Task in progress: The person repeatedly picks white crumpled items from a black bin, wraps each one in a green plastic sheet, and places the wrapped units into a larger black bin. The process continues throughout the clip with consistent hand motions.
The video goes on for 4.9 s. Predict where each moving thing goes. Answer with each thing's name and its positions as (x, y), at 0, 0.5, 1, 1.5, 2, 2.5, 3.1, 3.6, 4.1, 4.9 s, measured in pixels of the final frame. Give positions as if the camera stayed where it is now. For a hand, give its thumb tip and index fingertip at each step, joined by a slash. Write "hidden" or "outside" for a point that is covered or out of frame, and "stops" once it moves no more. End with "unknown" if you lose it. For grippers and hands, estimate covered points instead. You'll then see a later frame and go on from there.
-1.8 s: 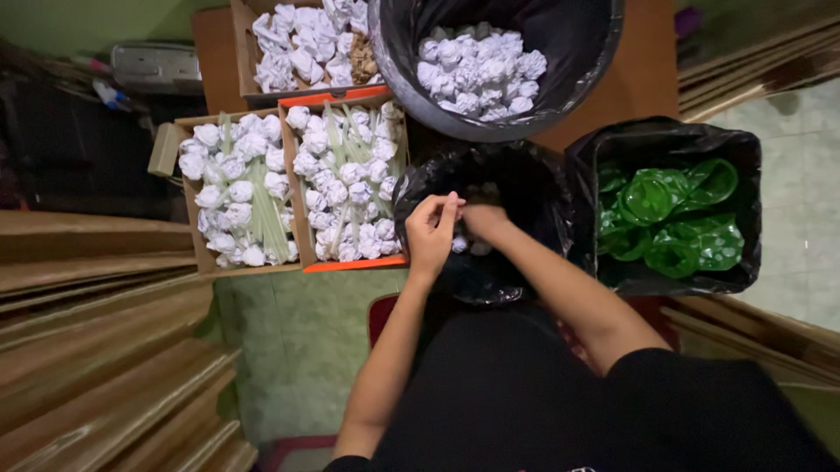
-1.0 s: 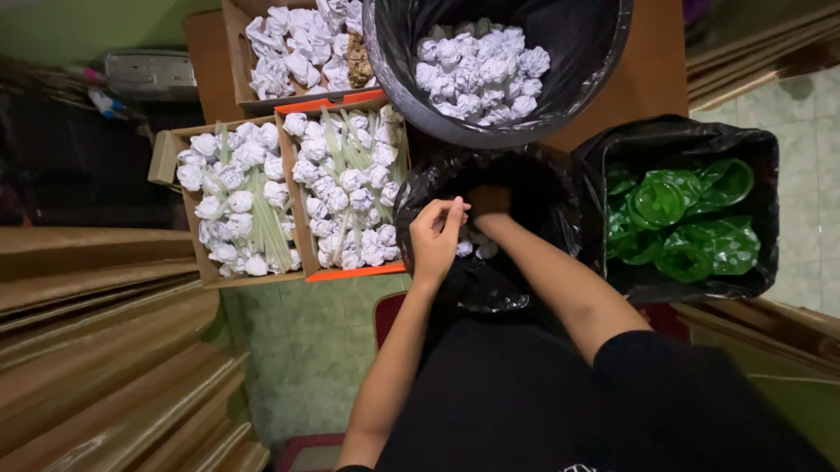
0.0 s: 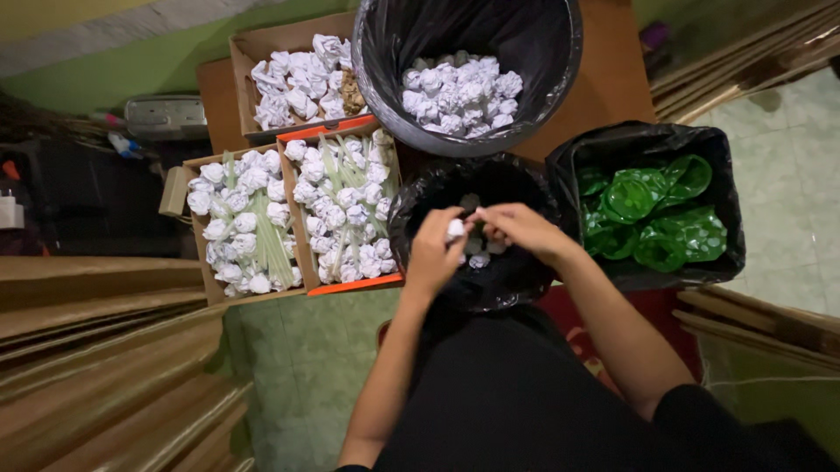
white crumpled paper ball: (455, 229) (420, 233) (417, 242) hidden hidden hidden (415, 83) (449, 73) (475, 56) (489, 60)
white crumpled paper ball: hidden hidden hidden (463, 222) (477, 224) (486, 226) (499, 74) hidden hidden hidden
left hand: (466, 234)/(459, 212) (435, 219)/(426, 221) (424, 233)/(430, 215) (472, 248)/(451, 205) (473, 237)/(472, 205) (478, 241)/(484, 207) (466, 114)/(454, 56) (460, 73)/(447, 41) (484, 60)/(478, 37) (495, 66)/(493, 47)
right hand: (479, 215)/(474, 229) (441, 239)/(439, 242) (445, 245)/(447, 243) (474, 229)/(469, 225) (478, 225)/(472, 224) (494, 219)/(489, 221) (496, 88)/(500, 66) (497, 105)/(495, 92) (481, 46)/(481, 54) (499, 67)/(498, 43)

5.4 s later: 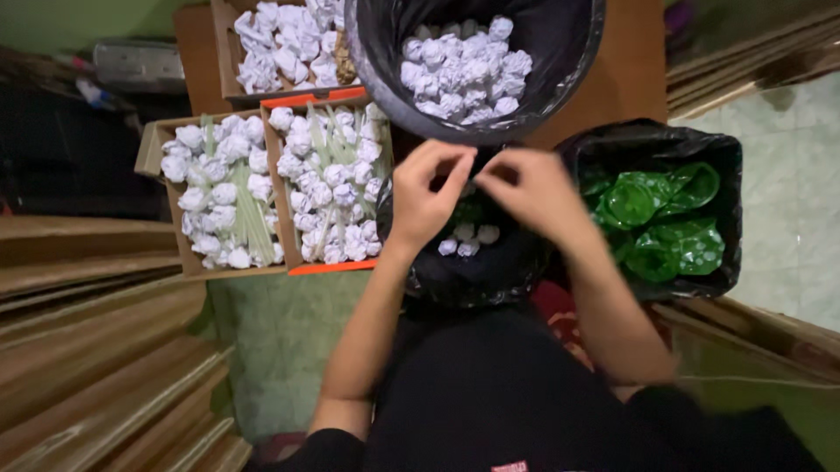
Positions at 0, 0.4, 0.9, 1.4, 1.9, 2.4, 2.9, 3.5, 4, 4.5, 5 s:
white crumpled paper ball: (448, 246) hidden hidden hidden hidden (407, 247) (414, 256) (414, 248) (413, 241) (418, 240) (432, 226)
white crumpled paper ball: (467, 248) hidden hidden hidden hidden hidden (444, 229) (461, 229) (476, 218) (469, 223) (477, 222)
left hand: (468, 159)/(469, 152) (435, 203)/(441, 206) (431, 208)/(437, 210) (468, 231)/(460, 205) (426, 202)/(415, 226) (418, 232)/(418, 217) (443, 250)/(424, 219) (464, 246)/(457, 230) (447, 238)/(415, 216) (434, 217)/(429, 242) (448, 212)/(444, 215)
right hand: (483, 179)/(488, 170) (429, 231)/(430, 223) (435, 239)/(432, 232) (458, 227)/(454, 234) (446, 236)/(445, 227) (447, 242)/(452, 242) (447, 235)/(453, 224) (469, 220)/(458, 209) (477, 183)/(469, 216) (469, 190)/(478, 229) (483, 201)/(479, 201)

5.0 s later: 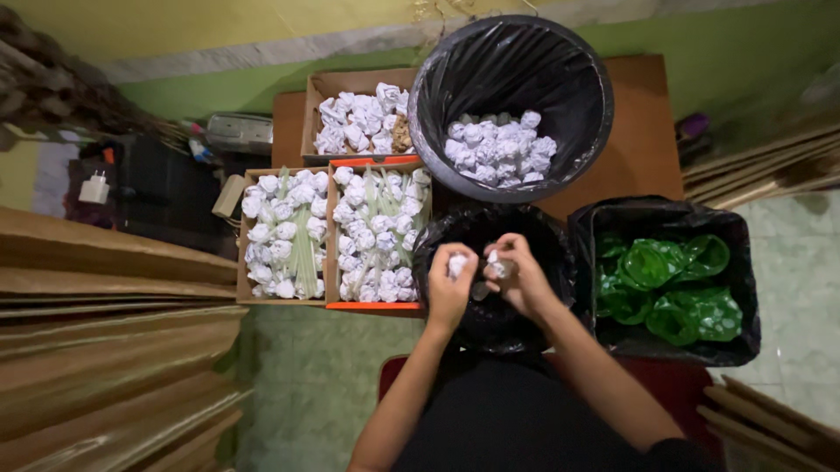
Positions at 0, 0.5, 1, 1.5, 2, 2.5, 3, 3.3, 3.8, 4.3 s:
white crumpled paper ball: (457, 265) (445, 272) (445, 244) (446, 229) (451, 187) (476, 121) hidden hidden hidden hidden
white crumpled paper ball: (496, 264) (508, 257) (494, 178) (455, 132) (453, 126) hidden hidden hidden hidden hidden
left hand: (471, 248)/(468, 252) (467, 249)/(456, 281) (447, 249)/(455, 234) (461, 239)/(437, 211) (460, 200)/(447, 177) (474, 132)/(470, 111) (470, 119)/(467, 118) (473, 94)/(469, 103) (468, 192)/(472, 202) (456, 241)/(459, 250)
right hand: (503, 245)/(500, 246) (515, 224)/(512, 263) (500, 174)/(480, 174) (469, 163)/(457, 143) (463, 145)/(461, 133) (476, 126)/(478, 120) (464, 140)/(469, 124) (470, 111)/(470, 112) (496, 225)/(492, 233) (467, 289)/(466, 284)

